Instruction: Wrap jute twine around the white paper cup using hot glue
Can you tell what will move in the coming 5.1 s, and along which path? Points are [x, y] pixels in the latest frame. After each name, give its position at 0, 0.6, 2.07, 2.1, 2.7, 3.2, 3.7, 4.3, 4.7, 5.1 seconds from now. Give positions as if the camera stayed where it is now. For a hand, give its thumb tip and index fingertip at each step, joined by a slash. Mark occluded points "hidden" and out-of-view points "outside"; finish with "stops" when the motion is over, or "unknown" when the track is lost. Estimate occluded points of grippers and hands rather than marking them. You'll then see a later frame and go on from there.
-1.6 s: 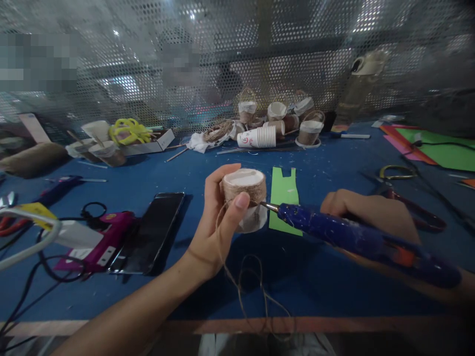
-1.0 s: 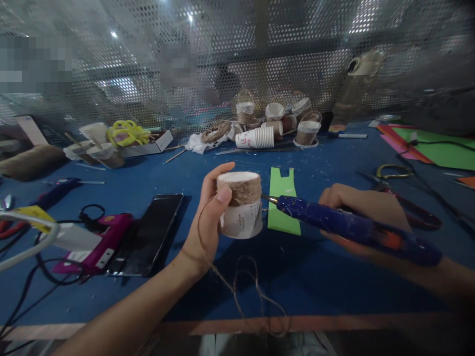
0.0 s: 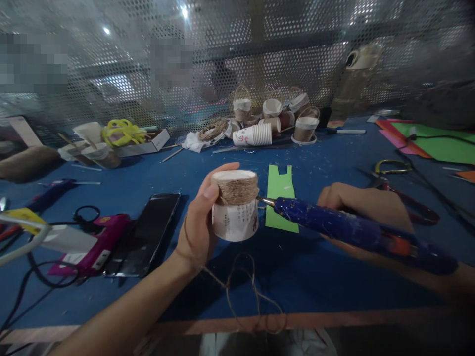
white paper cup partly wrapped in twine: [235, 205] [237, 207] [246, 202] [246, 203] [255, 203] [258, 206] [258, 214] [261, 219] stops
blue hot glue gun: [360, 232] [366, 240] [294, 201] [293, 202] [290, 193] stops
jute twine strand: [227, 287] [225, 288] [235, 268] [234, 270] [278, 277] [299, 277] stops
left hand: [220, 177]/[238, 167] [222, 179]/[242, 171] [247, 189]/[249, 175] [254, 198]/[249, 175] [259, 216]/[252, 173] [258, 217]/[263, 183] [273, 228]/[262, 191] [278, 229]/[263, 193] stops
right hand: [317, 222]/[332, 225] [315, 227]/[333, 228] [297, 211]/[288, 186] [298, 209]/[289, 185] [282, 257]/[270, 246] [290, 238]/[299, 229] [283, 224]/[286, 228] stops

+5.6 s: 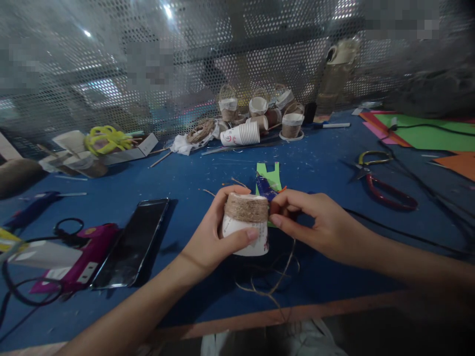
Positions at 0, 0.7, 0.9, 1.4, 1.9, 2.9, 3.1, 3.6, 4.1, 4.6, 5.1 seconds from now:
left hand: [261, 233]/[249, 197] [264, 228]/[249, 190] [272, 234]/[253, 191] [262, 231]/[246, 184] [268, 236]/[252, 198] [269, 226]/[249, 191] [267, 227]/[247, 188] [266, 227]/[249, 199] [268, 228]/[250, 201] [254, 215]/[250, 192] [229, 184]/[253, 174]
right hand: [268, 219]/[273, 223] [267, 218]/[275, 224] [265, 221]/[276, 227] [269, 220]/[279, 228] [268, 223]/[281, 230] [268, 218]/[276, 226] [266, 222]/[275, 230] [265, 224]/[274, 231] [265, 224]/[276, 230] stops

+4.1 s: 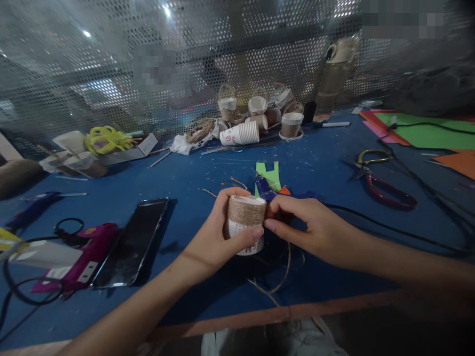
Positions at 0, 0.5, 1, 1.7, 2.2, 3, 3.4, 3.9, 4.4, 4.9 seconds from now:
white paper cup partly wrapped in twine: [246, 223] [247, 224] [247, 221] [246, 224] [252, 220] [254, 210] [252, 211] [232, 205] [247, 220] [248, 222]
blue hot glue gun: [269, 193] [269, 193] [269, 193] [269, 193] [269, 193] [269, 193] [269, 193] [269, 193] [282, 199] [289, 176]
jute twine strand: [286, 271] [286, 269] [286, 268] [289, 269] [288, 268] [286, 266] [283, 268] [263, 271] stops
left hand: [266, 228]/[248, 201] [252, 214]/[248, 192] [227, 184]/[251, 174] [228, 189]/[250, 172] [238, 196]/[246, 175] [239, 200]/[241, 185] [259, 221]/[240, 173] [252, 212]/[226, 169] [261, 220]/[252, 188] [262, 222]/[252, 189]
right hand: [264, 224]/[275, 229] [264, 221]/[277, 228] [266, 217]/[275, 225] [264, 223]/[275, 231] [268, 219]/[282, 229] [269, 210]/[285, 222] [268, 216]/[271, 222] [280, 212]/[266, 209] [292, 208]/[278, 196] [289, 189]/[290, 185]

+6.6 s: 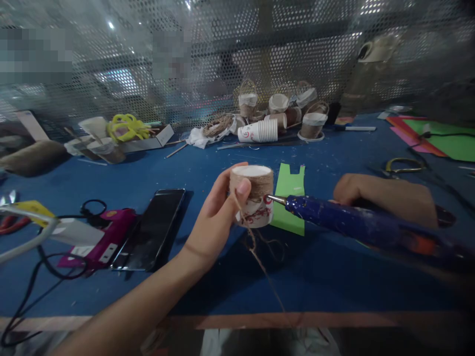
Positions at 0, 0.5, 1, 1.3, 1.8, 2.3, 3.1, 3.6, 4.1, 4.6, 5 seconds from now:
white paper cup partly wrapped in twine: [252, 196] [250, 193] [249, 191] [249, 192] [249, 194] [248, 196] [247, 198] [246, 200] stops
blue hot glue gun: [375, 230] [376, 232] [376, 235] [377, 230] [377, 236] [381, 233] [385, 240] [385, 241] [384, 237] [384, 239] [387, 245]
jute twine strand: [259, 262] [255, 262] [253, 263] [253, 262] [247, 262] [245, 261] [234, 272] [228, 275] [225, 274] stops
left hand: [248, 177]/[248, 167] [252, 181]/[245, 163] [253, 183]/[243, 161] [247, 178]/[246, 161] [247, 181]/[246, 159] [238, 179]/[243, 164] [239, 178]/[249, 163] [236, 181]/[251, 165] [236, 177]/[256, 165] [232, 177]/[255, 163] [236, 180]/[256, 170]
right hand: [341, 205]/[344, 218] [331, 202]/[349, 220] [332, 203]/[352, 222] [334, 202]/[354, 220] [333, 206]/[353, 224] [336, 210]/[354, 223] [335, 204]/[358, 225] stops

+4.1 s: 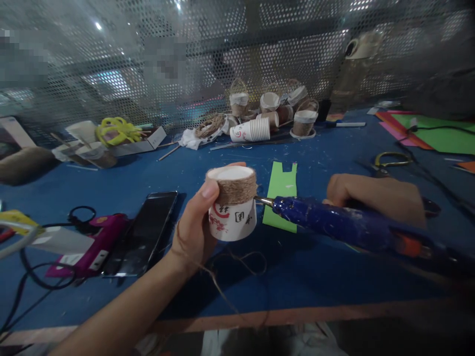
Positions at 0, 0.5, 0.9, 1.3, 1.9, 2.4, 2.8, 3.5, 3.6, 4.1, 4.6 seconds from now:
white paper cup partly wrapped in twine: [232, 203] [232, 203] [235, 203] [234, 199] [248, 199] [255, 202] [255, 209] [260, 215] stops
blue hot glue gun: [367, 231] [367, 233] [370, 239] [342, 204] [289, 195] [294, 191] stops
jute twine strand: [212, 276] [211, 276] [211, 274] [211, 274] [246, 268] [284, 246] [305, 264] [302, 265] [303, 265] stops
left hand: [221, 178]/[244, 165] [216, 179]/[243, 163] [222, 181]/[244, 170] [222, 174]/[236, 163] [265, 220]/[251, 172] [260, 217]/[258, 173] [268, 225]/[256, 183] [279, 232]/[261, 192] [281, 234]/[262, 192] [282, 237]/[261, 193] [282, 239]/[263, 192]
right hand: [323, 201]/[344, 220] [324, 202]/[345, 222] [323, 203]/[346, 223] [319, 201]/[332, 204] [298, 203]/[292, 202] [286, 246]/[283, 237] [285, 221]/[291, 229] [282, 221]/[295, 230] stops

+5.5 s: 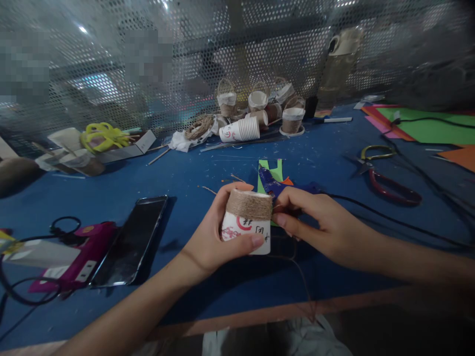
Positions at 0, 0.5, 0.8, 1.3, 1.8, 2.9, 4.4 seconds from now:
white paper cup partly wrapped in twine: [247, 222] [248, 220] [247, 221] [248, 218] [248, 211] [244, 207] [223, 193]
jute twine strand: [293, 259] [293, 259] [290, 261] [293, 258] [293, 254] [292, 249] [256, 240]
left hand: [265, 239]/[250, 192] [265, 242]/[251, 192] [269, 237]/[252, 190] [268, 240]/[255, 185] [268, 234]/[248, 174] [260, 230]/[243, 176] [238, 200]/[217, 162]
right hand: [273, 218]/[284, 227] [272, 218]/[282, 226] [270, 219]/[279, 226] [270, 217]/[276, 225] [270, 216]/[278, 223] [266, 228]/[271, 233] [268, 239]/[277, 240]

